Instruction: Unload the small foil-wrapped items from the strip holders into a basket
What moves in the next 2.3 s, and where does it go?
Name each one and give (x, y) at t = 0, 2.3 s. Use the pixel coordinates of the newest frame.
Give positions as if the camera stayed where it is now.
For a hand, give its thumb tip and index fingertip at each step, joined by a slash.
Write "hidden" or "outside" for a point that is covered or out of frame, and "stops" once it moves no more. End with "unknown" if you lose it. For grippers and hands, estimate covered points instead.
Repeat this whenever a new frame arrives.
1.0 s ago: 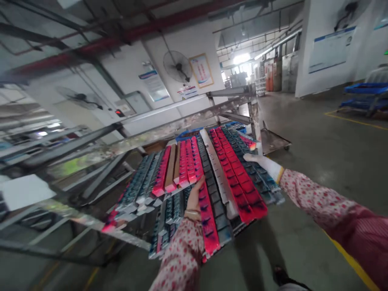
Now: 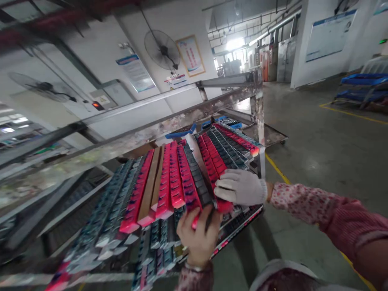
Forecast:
left hand: (217, 211)/(219, 209) (241, 249)/(242, 246)
right hand: (223, 197)/(215, 193) (272, 282)/(272, 283)

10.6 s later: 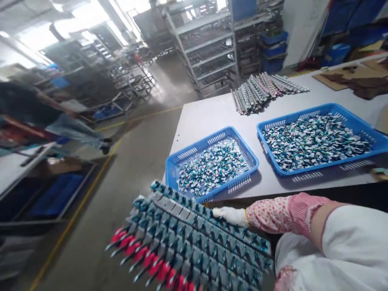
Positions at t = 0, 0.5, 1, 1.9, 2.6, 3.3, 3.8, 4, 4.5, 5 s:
bunch of loaded grey and pink strip holders: (188, 255) (189, 191) (190, 163) (194, 143) stops
pair of grey and teal strip holders: (209, 221) (210, 183) (211, 162) (213, 147) (195, 143) (185, 142) (180, 146) (182, 146) (174, 144) (173, 148)

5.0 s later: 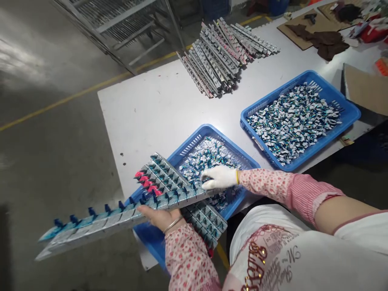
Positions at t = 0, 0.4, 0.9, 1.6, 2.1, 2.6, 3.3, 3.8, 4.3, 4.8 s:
pair of grey and teal strip holders: (135, 214) (129, 205) (154, 205) (157, 199) (178, 194) (181, 192) (197, 193) (195, 188) (202, 190) (202, 189)
left hand: (139, 206)/(149, 193) (135, 204)/(145, 185) (150, 204)/(159, 186) (158, 199)/(170, 183) (172, 199)/(182, 184) (176, 197)/(187, 183) (188, 193)/(195, 183) (188, 191)/(196, 180) (198, 192)/(205, 183) (199, 190)/(206, 182)
right hand: (201, 182)/(204, 179) (202, 193)/(205, 195) (201, 158)/(203, 157) (200, 162)/(201, 166) (185, 190)/(187, 181) unknown

